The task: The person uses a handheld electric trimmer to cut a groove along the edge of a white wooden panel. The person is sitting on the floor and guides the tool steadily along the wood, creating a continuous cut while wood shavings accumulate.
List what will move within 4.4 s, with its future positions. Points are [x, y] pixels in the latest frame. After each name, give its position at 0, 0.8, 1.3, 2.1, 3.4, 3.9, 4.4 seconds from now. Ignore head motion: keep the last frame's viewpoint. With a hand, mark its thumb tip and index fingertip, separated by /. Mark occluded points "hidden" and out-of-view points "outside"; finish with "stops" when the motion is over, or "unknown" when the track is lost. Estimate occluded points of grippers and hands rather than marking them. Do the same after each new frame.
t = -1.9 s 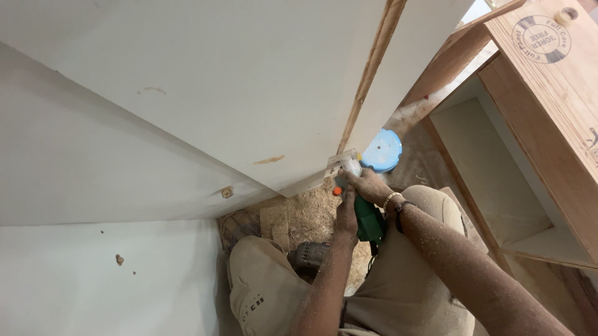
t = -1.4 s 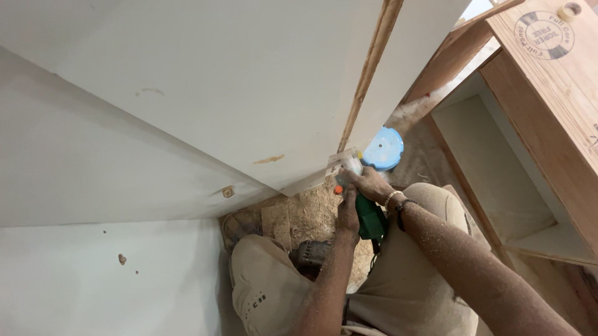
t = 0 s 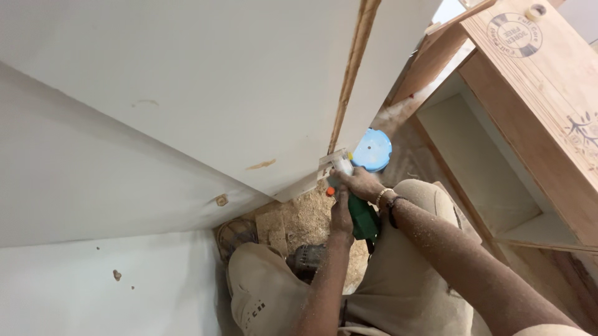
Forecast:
left hand: [341, 187]/[354, 186] [339, 188]/[353, 190] [339, 189]/[354, 185] [334, 194]/[349, 190] stops
right hand: [336, 171]/[344, 177] [336, 173]/[340, 184] [334, 175]/[342, 187] [331, 178]/[337, 192] stops

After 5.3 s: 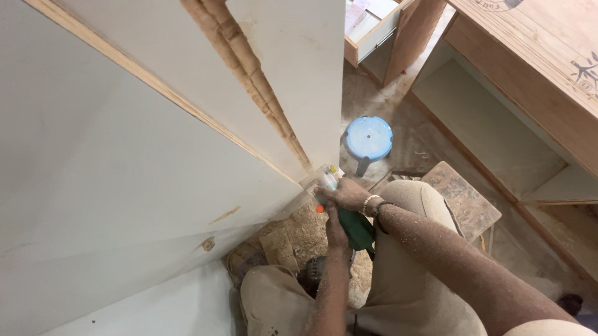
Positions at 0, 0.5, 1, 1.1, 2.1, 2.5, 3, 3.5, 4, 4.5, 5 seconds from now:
green electric trimmer: [345, 211] [346, 211] [346, 212] [346, 211] [347, 210] [346, 210] [348, 210] [350, 209] [352, 212] [398, 207] [424, 216]
left hand: [326, 205]/[345, 198] [327, 204]/[346, 199] [327, 204]/[346, 200] [328, 204]/[346, 201] [329, 205]/[346, 201] [328, 203]/[344, 199] [329, 205]/[345, 200] [332, 202]/[348, 203] [338, 209]/[346, 201] [292, 215]/[273, 207] [290, 196]/[278, 196]
right hand: [319, 190]/[328, 199] [318, 191]/[332, 200] [319, 191]/[328, 199] [319, 190]/[328, 198] [321, 190]/[330, 196] [320, 190]/[329, 197] [320, 189]/[330, 191] [321, 193]/[332, 196] [323, 197]/[328, 198] [400, 182]/[383, 178] [422, 178]/[402, 180]

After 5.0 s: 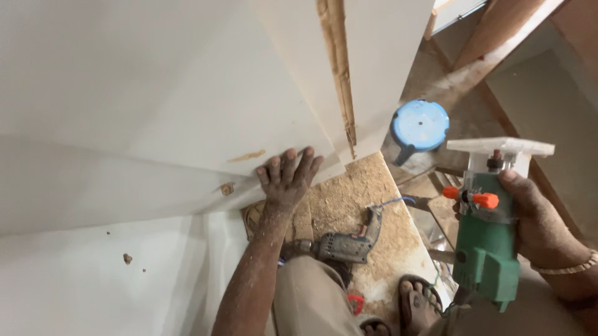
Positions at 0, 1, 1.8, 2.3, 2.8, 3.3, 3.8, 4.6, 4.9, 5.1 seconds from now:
green electric trimmer: [490, 222] [480, 228] [414, 203] [431, 234] [410, 249] [441, 265] [473, 310] [469, 297] [445, 285] [430, 257]
left hand: [321, 159]/[309, 152] [347, 162]/[359, 149] [337, 156]/[351, 145] [331, 145]/[360, 133] [332, 144]/[361, 130] [366, 219]/[358, 201] [334, 161]/[349, 148] [311, 230]/[300, 216] [314, 217]/[301, 208] [320, 203]/[318, 208]
right hand: [506, 172]/[469, 171] [491, 190]/[465, 181] [419, 170]/[407, 175] [452, 199]/[432, 191] [434, 227]/[417, 209] [473, 244]/[448, 224] [513, 292]/[472, 272] [508, 288]/[473, 256] [468, 261]/[447, 241] [442, 225]/[420, 219]

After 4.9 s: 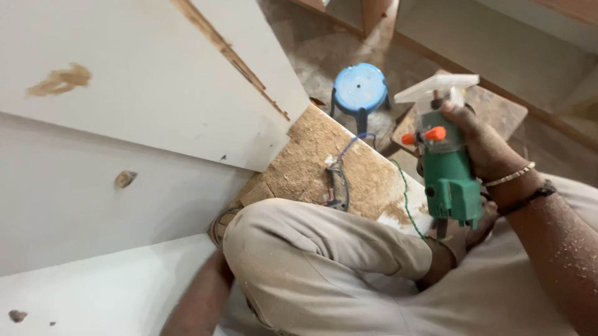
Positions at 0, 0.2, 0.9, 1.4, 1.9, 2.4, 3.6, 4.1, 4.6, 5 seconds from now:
green electric trimmer: [446, 154] [410, 134] [324, 115] [320, 114] [334, 111] [311, 119] [330, 124] stops
left hand: [295, 192]/[282, 193] [278, 162]/[287, 174] [337, 128]/[347, 115] [333, 127]/[342, 115] [345, 123]/[358, 117] [325, 129]/[319, 115] [341, 129]/[351, 121] [342, 129]/[352, 121] stops
right hand: [445, 102]/[420, 109] [394, 85]/[377, 105] [289, 108]/[308, 105] [283, 109]/[303, 103] [295, 107]/[318, 104] [290, 115]/[306, 122] [296, 119]/[313, 105] [298, 119]/[314, 107] stops

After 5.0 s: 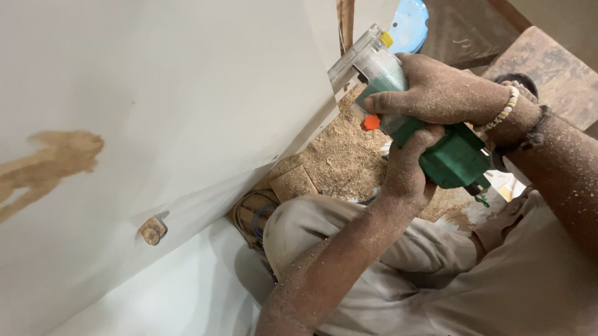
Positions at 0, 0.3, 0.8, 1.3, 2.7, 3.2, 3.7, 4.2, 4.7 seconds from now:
green electric trimmer: [411, 112] [411, 115] [414, 116] [413, 118] [410, 120] [403, 124] [411, 128] stops
left hand: [432, 133]/[432, 114] [433, 134]/[436, 112] [431, 137]/[438, 119] [432, 139]/[438, 121] [425, 139]/[436, 124] [418, 140]/[431, 125] [425, 140]/[438, 129] [425, 142]/[432, 129] [421, 141]/[430, 129]
right hand: [372, 105]/[387, 84] [376, 106]/[387, 87] [374, 108]/[392, 87] [374, 113]/[396, 85] [369, 115]/[383, 84] [372, 119]/[383, 111] [378, 114]/[387, 97] [374, 115]/[389, 92] [372, 115]/[385, 95]

